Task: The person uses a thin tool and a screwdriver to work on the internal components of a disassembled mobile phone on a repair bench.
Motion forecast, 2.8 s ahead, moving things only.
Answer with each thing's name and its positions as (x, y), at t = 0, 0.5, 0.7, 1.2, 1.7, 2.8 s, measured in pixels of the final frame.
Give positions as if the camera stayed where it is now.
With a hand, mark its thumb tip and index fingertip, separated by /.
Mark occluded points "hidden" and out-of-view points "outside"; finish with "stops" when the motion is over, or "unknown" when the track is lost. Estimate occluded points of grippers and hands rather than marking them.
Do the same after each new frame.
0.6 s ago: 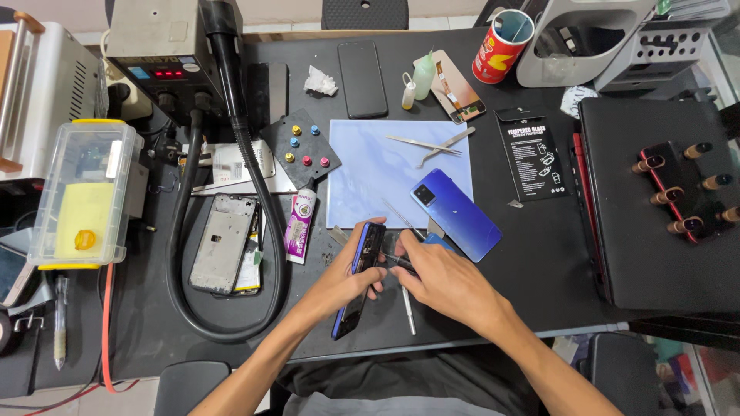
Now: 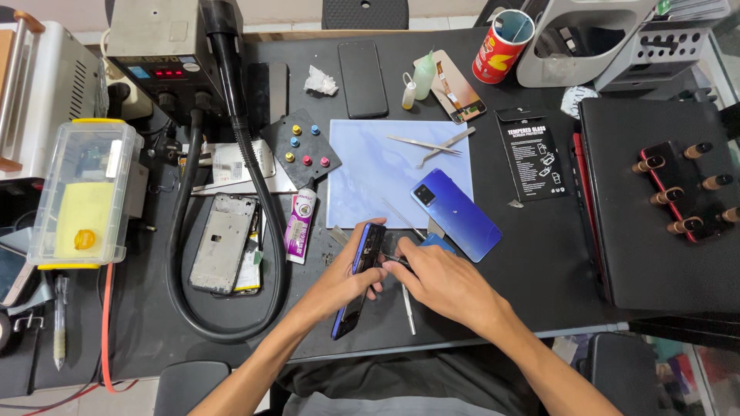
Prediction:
opened blue-edged smartphone: (358, 280) (357, 279) (359, 280) (358, 279) (357, 276) (353, 266)
small black precision screwdriver: (400, 262) (400, 262) (400, 262) (402, 260) (404, 258) (416, 242)
left hand: (384, 274)/(385, 222) (382, 275)/(384, 219) (382, 276)/(385, 220) (375, 279)/(385, 218) (373, 278)/(383, 217) (366, 245)/(365, 197)
right hand: (391, 267)/(411, 263) (394, 259)/(408, 264) (394, 272)/(402, 245) (398, 257)/(419, 261) (393, 267)/(407, 238) (401, 252)/(408, 230)

